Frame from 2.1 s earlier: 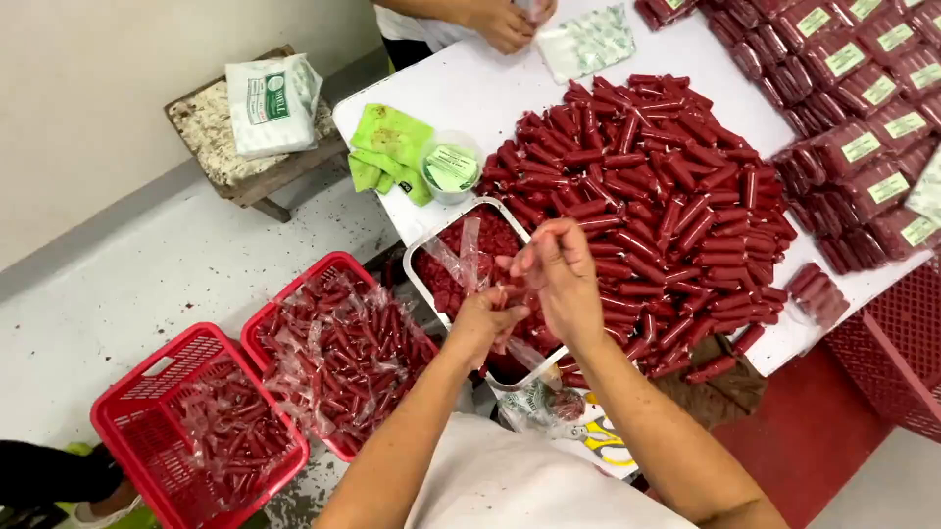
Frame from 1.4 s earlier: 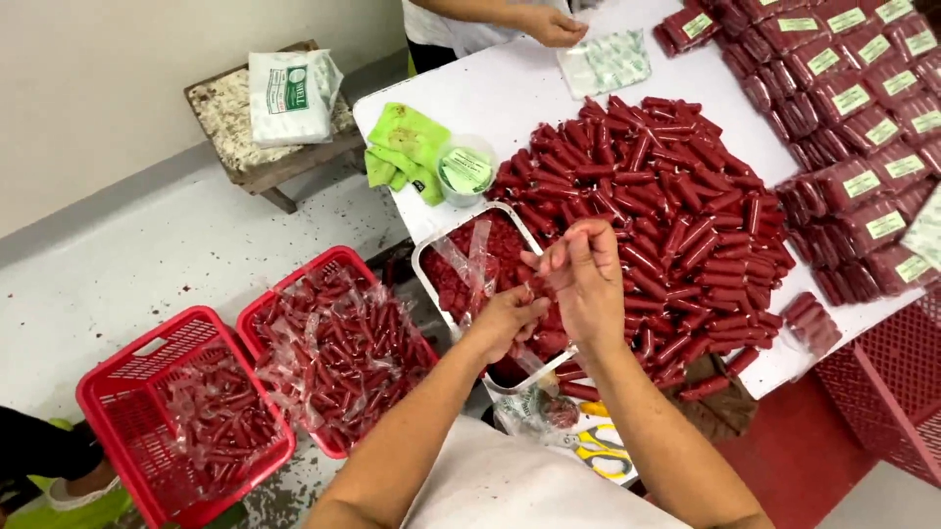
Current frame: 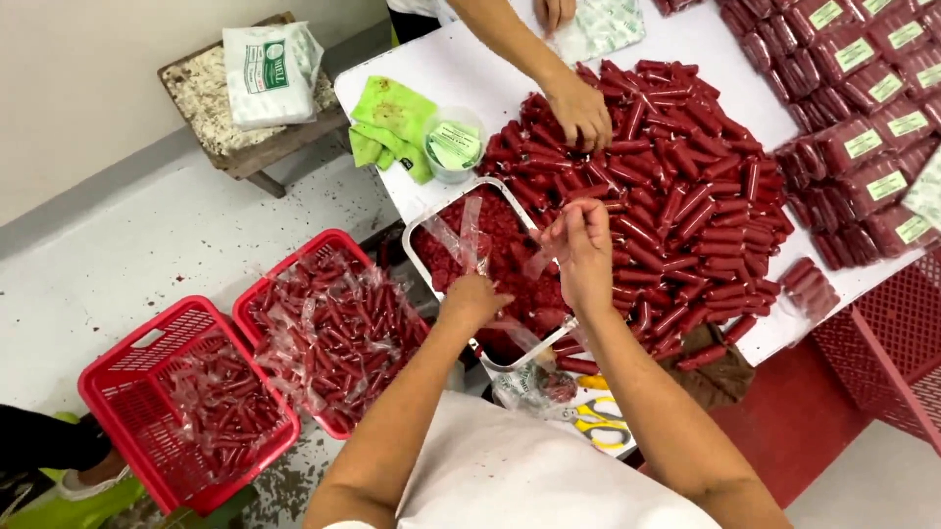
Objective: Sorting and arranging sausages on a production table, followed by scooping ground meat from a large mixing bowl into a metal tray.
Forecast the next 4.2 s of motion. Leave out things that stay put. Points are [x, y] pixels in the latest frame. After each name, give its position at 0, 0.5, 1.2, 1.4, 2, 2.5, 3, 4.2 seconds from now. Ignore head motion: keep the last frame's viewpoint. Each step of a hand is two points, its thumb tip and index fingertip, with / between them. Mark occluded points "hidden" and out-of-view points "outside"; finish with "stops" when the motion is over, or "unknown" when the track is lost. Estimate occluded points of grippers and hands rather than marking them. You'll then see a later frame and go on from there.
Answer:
clear plastic sausage casing: [543, 256] [543, 253] [536, 271] [524, 270] [521, 267] [516, 257] [499, 255] [479, 224]
left hand: [512, 305]/[492, 304] [529, 299]/[512, 246] [519, 273]/[515, 254] [510, 276]/[517, 257] [506, 272]/[504, 267] [505, 270]/[506, 262] [477, 239]/[479, 237] [430, 194]/[426, 182]
right hand: [581, 207]/[570, 206] [599, 206]/[587, 204] [531, 300]/[546, 232] [531, 283]/[528, 262] [527, 278]/[520, 263] [510, 272]/[501, 256] [490, 258]/[493, 258] [512, 263]/[511, 260]

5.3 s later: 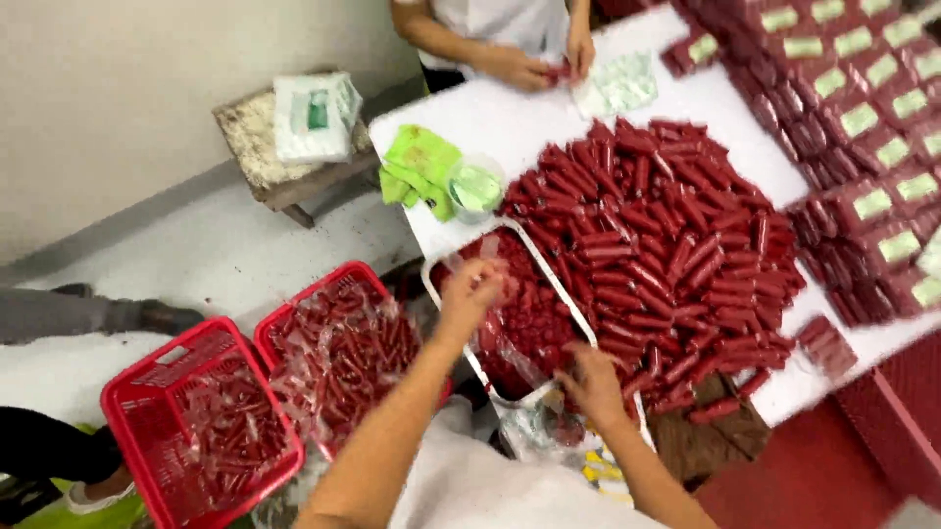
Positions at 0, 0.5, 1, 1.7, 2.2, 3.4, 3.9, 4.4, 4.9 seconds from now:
clear plastic sausage casing: hidden hidden [557, 308] [558, 305] [546, 301] [542, 297] [533, 289] stops
left hand: [506, 278]/[505, 285] [529, 297]/[527, 305] [536, 298]/[530, 304] [552, 316]/[540, 316] [529, 316]/[539, 312] [531, 306]/[525, 305] [516, 285]/[513, 284] [514, 280]/[512, 278] [513, 277]/[512, 274]
right hand: [554, 374]/[561, 346] [545, 367]/[553, 346] [568, 319]/[574, 299] [553, 313]/[572, 266] [536, 312]/[531, 289] [538, 308]/[534, 300] [533, 307]/[533, 301] [541, 311]/[542, 304] [544, 311]/[544, 303]

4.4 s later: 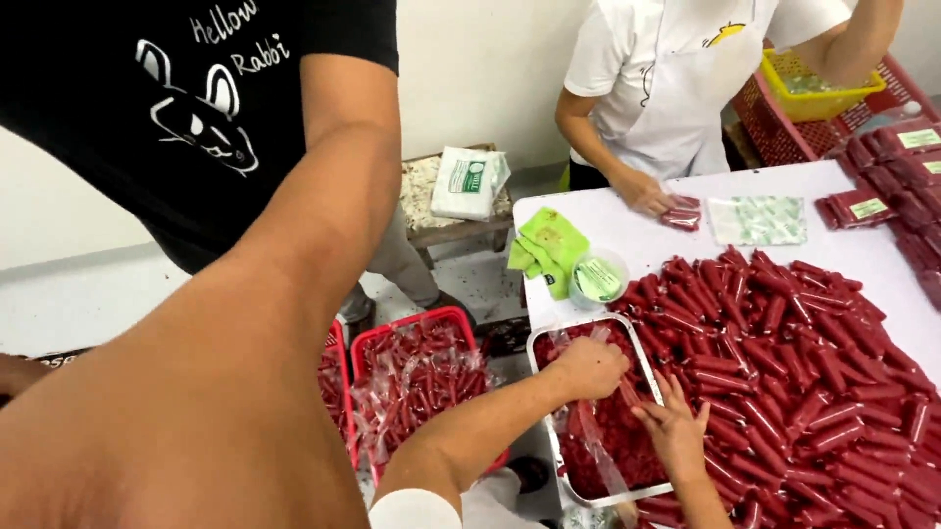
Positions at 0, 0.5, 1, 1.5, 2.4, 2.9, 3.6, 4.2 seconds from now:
clear plastic sausage casing: [629, 391] [631, 394] [636, 401] [639, 403] [645, 407] [650, 399] [593, 387] hidden
left hand: [616, 374]/[614, 372] [616, 372]/[614, 368] [624, 382]/[620, 372] [626, 384]/[621, 374] [638, 380]/[634, 371] [647, 368]/[644, 362] [629, 328]/[607, 333] [618, 383]/[610, 370]
right hand: [633, 415]/[634, 408] [636, 416]/[636, 408] [637, 420]/[636, 413] [640, 428]/[638, 418] [643, 425]/[647, 419] [644, 418]/[647, 415] [606, 430]/[591, 413] [647, 401]/[654, 386]

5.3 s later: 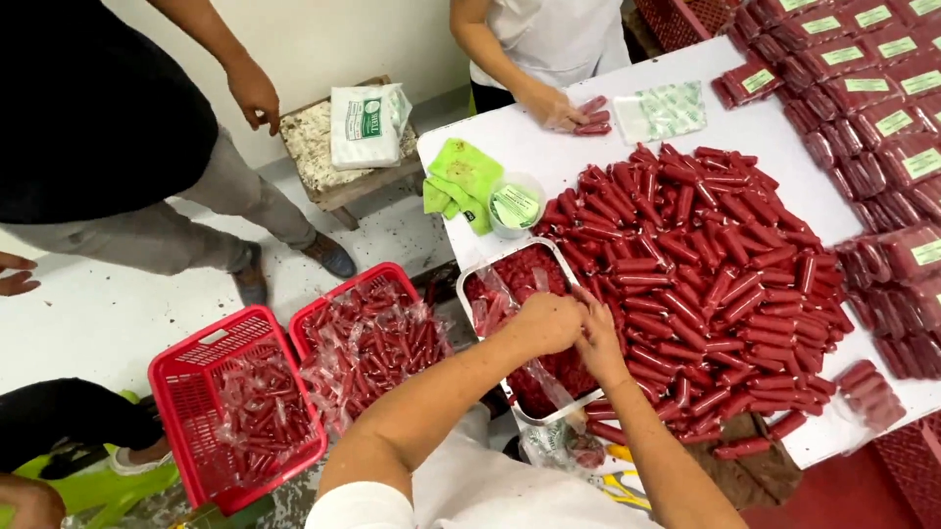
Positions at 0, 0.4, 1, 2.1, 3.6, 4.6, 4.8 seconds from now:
clear plastic sausage casing: [579, 320] [579, 312] [554, 288] [544, 252] hidden hidden hidden
left hand: [584, 333]/[576, 322] [578, 318]/[573, 307] [537, 270]/[533, 263] [518, 193]/[509, 192] [559, 314]/[546, 312] [562, 318]/[556, 311] [554, 310]/[548, 298]
right hand: [566, 327]/[563, 304] [567, 317]/[557, 292] [561, 308]/[557, 314] [580, 345]/[573, 349] [572, 317]/[576, 306] [557, 319]/[551, 306] [557, 310]/[554, 314]

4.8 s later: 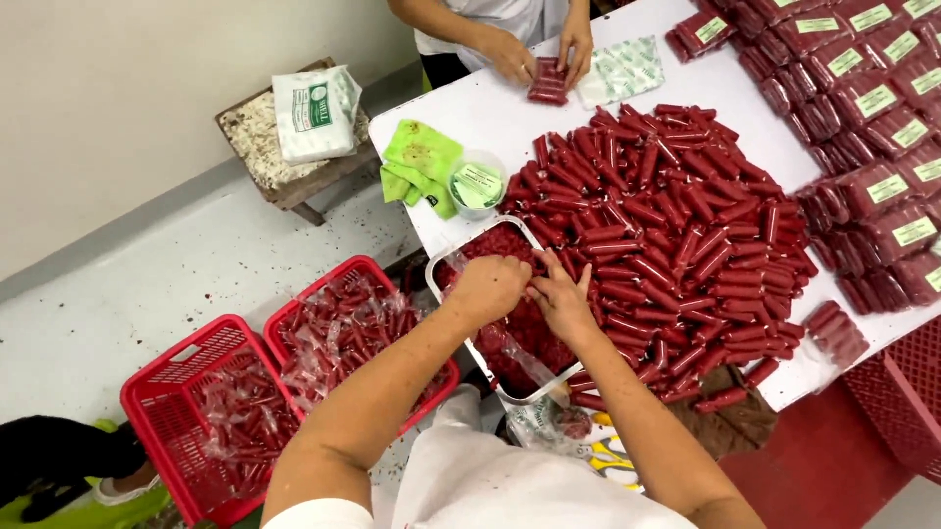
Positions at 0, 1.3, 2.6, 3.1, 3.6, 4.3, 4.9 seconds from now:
clear plastic sausage casing: [531, 282] [464, 223] hidden hidden hidden hidden hidden
clear plastic sausage casing: [531, 364] [531, 364] [516, 351] [545, 316] [531, 334] [542, 317] [529, 292]
left hand: [524, 291]/[517, 280] [440, 209]/[430, 207] [487, 273]/[483, 271] [537, 315]/[525, 318] [534, 315]/[537, 307] [531, 322]/[530, 314] [522, 294]/[516, 287]
right hand: [526, 291]/[524, 295] [557, 329]/[559, 336] [508, 352]/[506, 340] [549, 326]/[552, 320] [528, 332]/[532, 306] [524, 340]/[533, 305] [528, 305]/[529, 312]

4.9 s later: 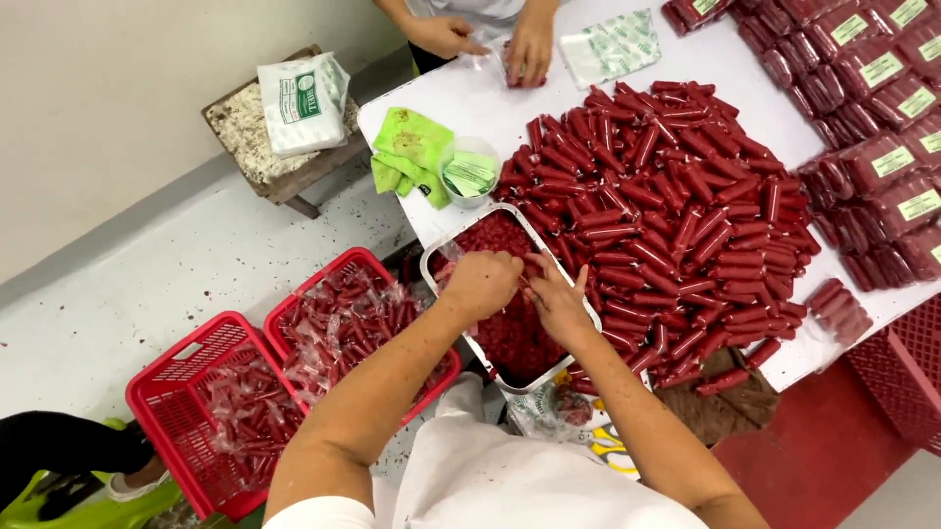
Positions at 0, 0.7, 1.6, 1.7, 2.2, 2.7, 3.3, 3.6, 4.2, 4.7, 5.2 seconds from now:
clear plastic sausage casing: [523, 279] [512, 268] [514, 263] [496, 246] [471, 274] [460, 279] [471, 294] [489, 299] hidden hidden hidden
clear plastic sausage casing: hidden hidden hidden hidden hidden hidden [505, 276] [528, 269] [553, 274] [534, 279] [535, 297]
left hand: [517, 281]/[511, 274] [478, 239]/[473, 237] [475, 212]/[465, 213] [463, 200]/[448, 202] [421, 241]/[415, 244] [438, 258]/[434, 273] [459, 268]/[451, 272] [473, 256]/[471, 254] [533, 277]/[539, 276] [533, 293]/[530, 293] [519, 308]/[515, 318]
right hand: [523, 292]/[524, 299] [536, 299]/[542, 309] [551, 311]/[551, 321] [553, 324]/[548, 325] [514, 305]/[504, 299] [493, 306]/[494, 296] [513, 280]/[522, 255] [568, 263]/[586, 214] [576, 267]/[585, 221] [540, 293]/[537, 287] [537, 292]/[533, 295]

